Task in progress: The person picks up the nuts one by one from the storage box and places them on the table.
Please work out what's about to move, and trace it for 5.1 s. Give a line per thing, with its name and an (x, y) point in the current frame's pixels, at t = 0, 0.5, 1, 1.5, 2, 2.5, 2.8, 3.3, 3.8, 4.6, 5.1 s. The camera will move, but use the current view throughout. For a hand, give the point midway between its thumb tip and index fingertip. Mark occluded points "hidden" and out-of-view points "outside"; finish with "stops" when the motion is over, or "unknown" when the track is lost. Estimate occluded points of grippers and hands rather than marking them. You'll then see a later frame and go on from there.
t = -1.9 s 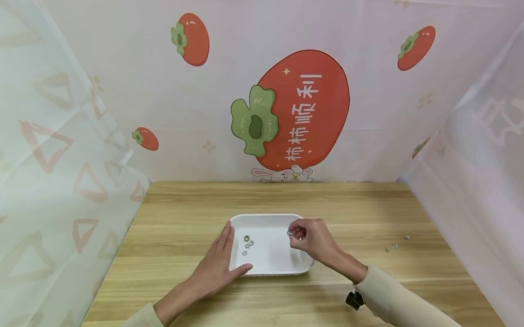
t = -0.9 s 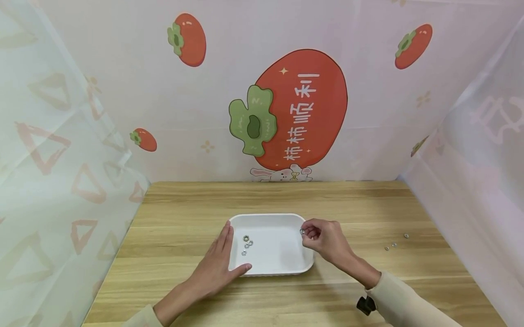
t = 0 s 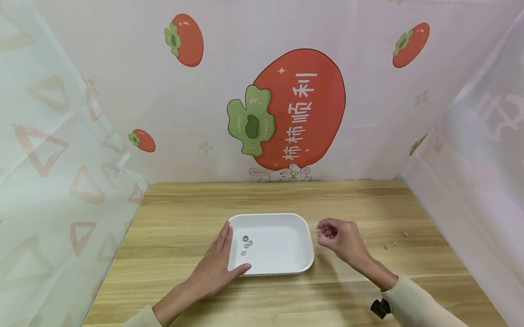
large silver hex nut: (318, 230) (329, 230) (339, 228) (346, 227) (355, 225) (363, 223) (369, 221) (376, 218) (378, 219) (377, 223) (376, 224)
right hand: (317, 234) (327, 232) (338, 232) (345, 230) (352, 228) (360, 226) (366, 225) (374, 221) (375, 222) (375, 225) (375, 227)

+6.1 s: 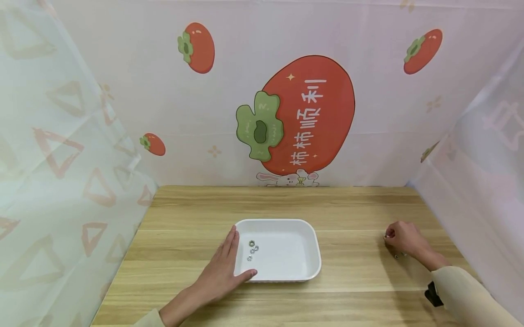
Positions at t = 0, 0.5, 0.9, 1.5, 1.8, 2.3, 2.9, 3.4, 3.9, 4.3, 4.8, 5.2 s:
right hand: (385, 239) (386, 240) (388, 240) (359, 226) (339, 224) (306, 228) (279, 231) (267, 241) (256, 246) (258, 248) (257, 249) (252, 250)

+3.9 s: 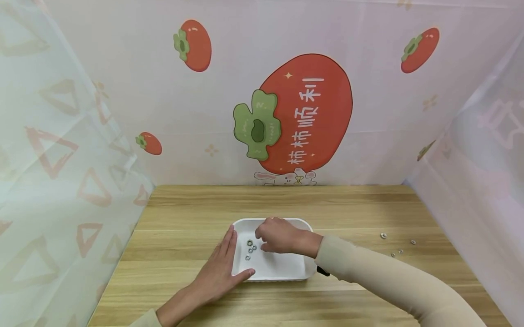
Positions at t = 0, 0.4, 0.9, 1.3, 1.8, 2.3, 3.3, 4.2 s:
small silver hex nut: (255, 247) (255, 247) (255, 247) (255, 248) (255, 248) (255, 249) (259, 249) (265, 243)

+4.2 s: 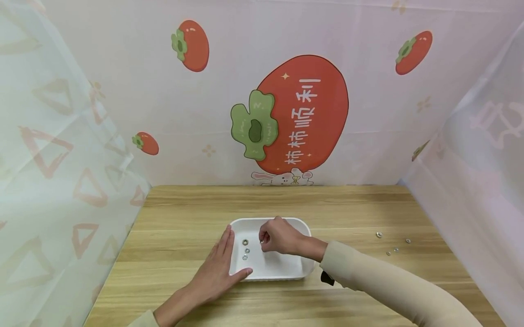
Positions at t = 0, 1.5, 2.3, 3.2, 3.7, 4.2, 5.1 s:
small silver hex nut: (262, 243) (273, 236) (283, 235) (293, 234) (301, 233) (309, 231) (328, 227)
right hand: (258, 247) (270, 240) (279, 239) (290, 237) (298, 235) (305, 233) (324, 228)

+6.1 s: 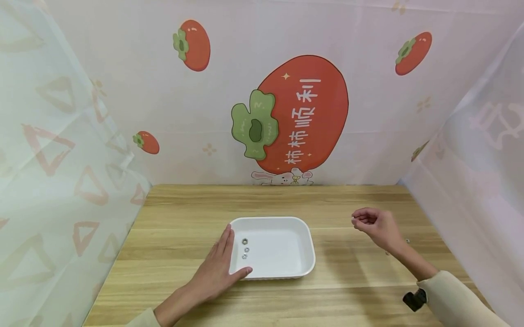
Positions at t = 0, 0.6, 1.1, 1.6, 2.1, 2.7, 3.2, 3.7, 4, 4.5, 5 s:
small silver hex nut: (353, 220) (366, 219) (372, 220) (376, 227) (380, 232) (377, 239) (376, 242) stops
right hand: (350, 221) (363, 219) (369, 221) (374, 229) (377, 234) (375, 242) (373, 244) stops

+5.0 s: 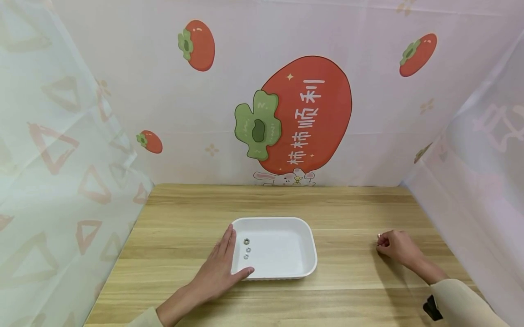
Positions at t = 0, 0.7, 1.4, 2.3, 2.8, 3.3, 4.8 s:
right hand: (376, 248) (350, 228) (317, 225) (275, 232) (259, 236) (250, 245) (246, 261)

